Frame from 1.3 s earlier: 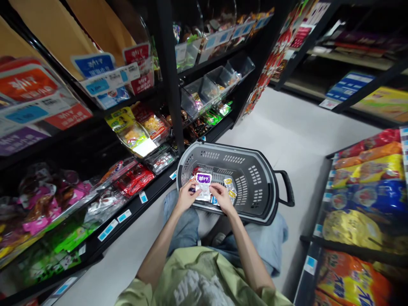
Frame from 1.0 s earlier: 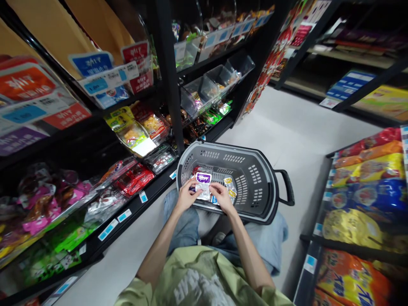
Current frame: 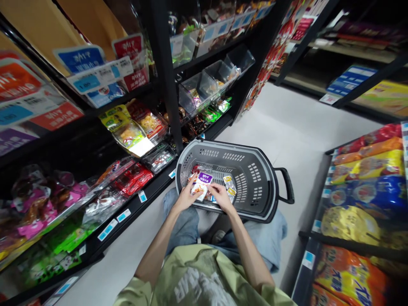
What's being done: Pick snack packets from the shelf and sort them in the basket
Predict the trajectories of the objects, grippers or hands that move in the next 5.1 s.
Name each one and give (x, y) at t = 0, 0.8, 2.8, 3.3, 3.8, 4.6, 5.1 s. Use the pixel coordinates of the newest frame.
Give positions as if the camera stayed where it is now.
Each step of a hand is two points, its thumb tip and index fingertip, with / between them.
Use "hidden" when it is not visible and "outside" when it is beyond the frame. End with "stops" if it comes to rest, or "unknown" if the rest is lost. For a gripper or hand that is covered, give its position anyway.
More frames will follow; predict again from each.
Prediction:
purple and white snack packet: (201, 186) (203, 184) outside hidden hidden hidden hidden

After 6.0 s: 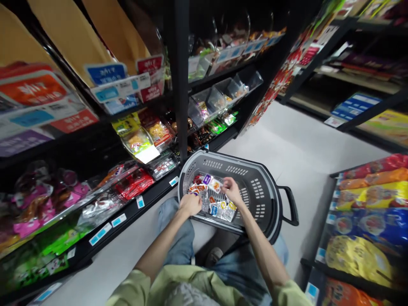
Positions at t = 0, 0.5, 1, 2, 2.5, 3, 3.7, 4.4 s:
purple and white snack packet: (212, 184) (202, 198) (205, 205) stops
left hand: (202, 199)/(198, 202) (197, 194)/(200, 193) (198, 197)/(196, 205) (200, 200)/(200, 201) (199, 198)/(199, 201) (199, 198)/(200, 201) (199, 198)/(199, 203) (199, 199)/(197, 207)
right hand: (220, 189)/(221, 183) (202, 207)/(203, 203) (210, 206)/(210, 210) (211, 204)/(209, 206) (210, 204)/(209, 207) (210, 204)/(210, 208) (211, 203)/(212, 210) (214, 201)/(213, 207)

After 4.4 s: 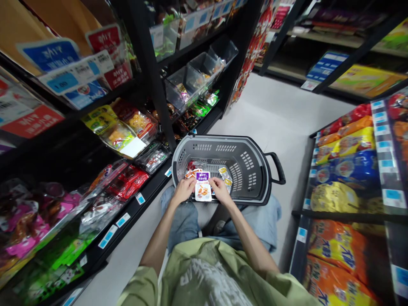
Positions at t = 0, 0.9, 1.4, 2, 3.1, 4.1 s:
left hand: (195, 181)/(195, 188) (195, 181)/(196, 186) (196, 182)/(196, 188) (196, 181)/(196, 188) (195, 181)/(196, 186) (199, 182)/(200, 182)

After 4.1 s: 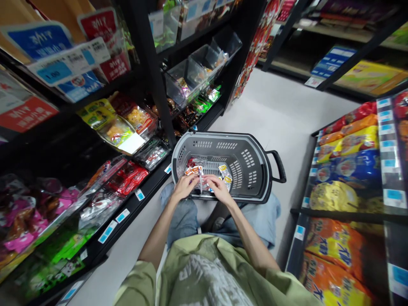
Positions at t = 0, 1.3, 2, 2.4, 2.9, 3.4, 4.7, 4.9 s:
right hand: (208, 181)/(203, 182) (205, 182)/(206, 180) (206, 181)/(209, 179) stops

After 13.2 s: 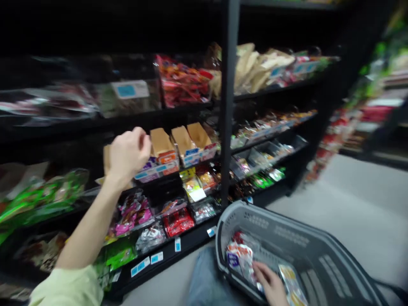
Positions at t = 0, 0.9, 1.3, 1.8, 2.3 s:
left hand: (150, 142)/(148, 143) (250, 305)/(244, 282) (249, 298)/(245, 283) stops

